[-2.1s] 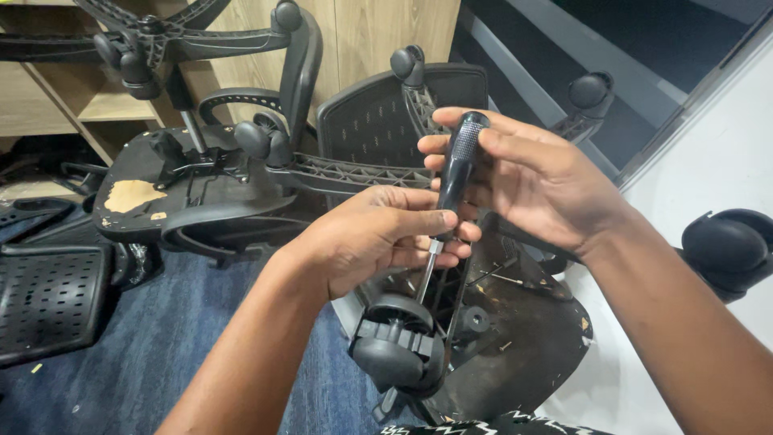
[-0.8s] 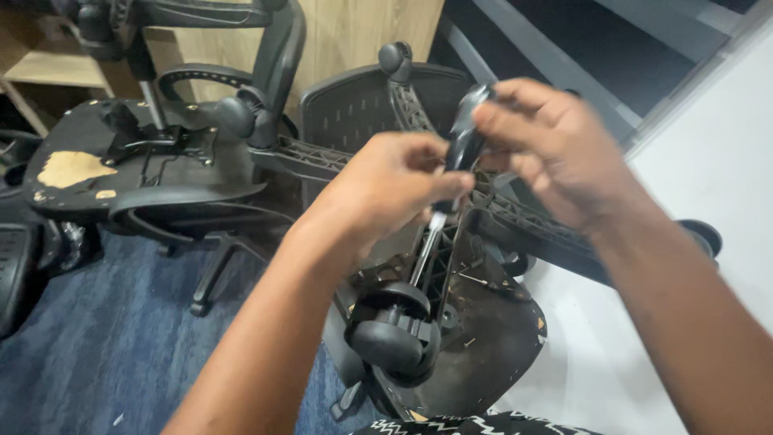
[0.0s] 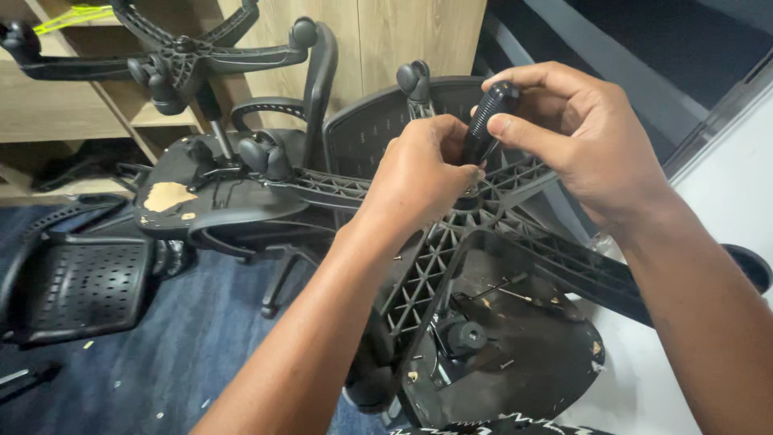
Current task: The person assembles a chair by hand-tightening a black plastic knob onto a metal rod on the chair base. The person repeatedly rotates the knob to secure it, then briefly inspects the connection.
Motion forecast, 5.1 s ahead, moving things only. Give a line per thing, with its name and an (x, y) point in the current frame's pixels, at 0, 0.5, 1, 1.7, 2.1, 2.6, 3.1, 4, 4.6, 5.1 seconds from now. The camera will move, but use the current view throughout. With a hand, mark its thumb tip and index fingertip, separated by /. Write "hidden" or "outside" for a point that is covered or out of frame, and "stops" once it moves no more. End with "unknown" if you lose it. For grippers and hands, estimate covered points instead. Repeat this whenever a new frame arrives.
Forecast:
black-handled screwdriver: (476, 145) (457, 167) (432, 168) (436, 165) (442, 169) (438, 166) (438, 166) (452, 162) (460, 164) (461, 162)
left hand: (478, 173)/(473, 151) (456, 200)/(436, 171) (438, 182)/(430, 173) (451, 180)/(421, 166) (445, 183)/(431, 151) (437, 181)/(416, 153) (444, 179)/(412, 151) (457, 169)/(423, 149) (462, 175)/(437, 159) (461, 177)/(428, 159)
right hand: (498, 127)/(489, 91) (466, 147)/(469, 117) (453, 132)/(430, 92) (433, 130)/(433, 102) (457, 141)/(441, 121) (461, 142)/(441, 115) (447, 141)/(434, 107) (453, 143)/(452, 110) (474, 150)/(449, 126) (470, 133)/(451, 110)

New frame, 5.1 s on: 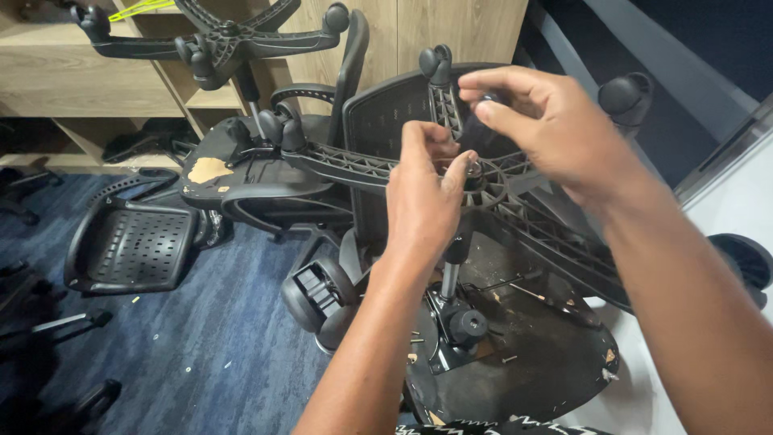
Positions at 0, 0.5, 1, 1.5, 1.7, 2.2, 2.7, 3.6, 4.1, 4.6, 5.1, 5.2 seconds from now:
black-handled screwdriver: (470, 139) (470, 140) (462, 148) (468, 149) (470, 144) (459, 156) (462, 156) (463, 137) (469, 141) stops
left hand: (471, 156)/(441, 137) (472, 159)/(450, 132) (470, 166)/(440, 143) (482, 170)/(438, 141) (473, 166)/(449, 149) (475, 170)/(456, 150) (487, 171)/(451, 147) (467, 157)/(440, 140) (475, 163)/(445, 145) stops
right hand: (477, 107)/(461, 85) (471, 107)/(462, 87) (454, 115)/(492, 106) (467, 109)/(475, 99) (463, 105)/(487, 97) (451, 128)/(466, 113) (467, 123)/(479, 104) (489, 126)/(472, 95) (488, 129)/(475, 94) (462, 123)/(481, 92) (452, 111)/(478, 99) (472, 118)/(469, 84)

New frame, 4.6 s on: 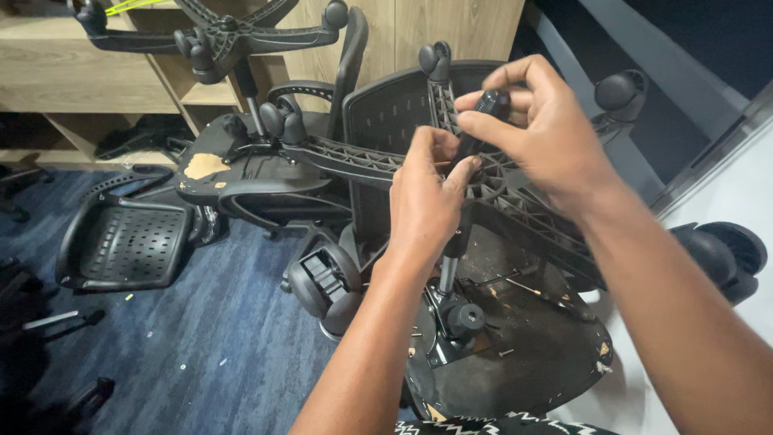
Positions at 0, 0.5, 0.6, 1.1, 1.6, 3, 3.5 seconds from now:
left hand: (477, 160)/(452, 148) (477, 158)/(448, 139) (475, 157)/(451, 144) (479, 158)/(454, 141) (481, 158)/(454, 141) (457, 161)/(448, 141) (465, 166)/(447, 149)
right hand: (465, 117)/(484, 87) (454, 106)/(479, 94) (475, 112)/(472, 79) (465, 102)/(498, 93) (469, 96)/(480, 93) (498, 97)/(484, 80) (477, 102)/(469, 92)

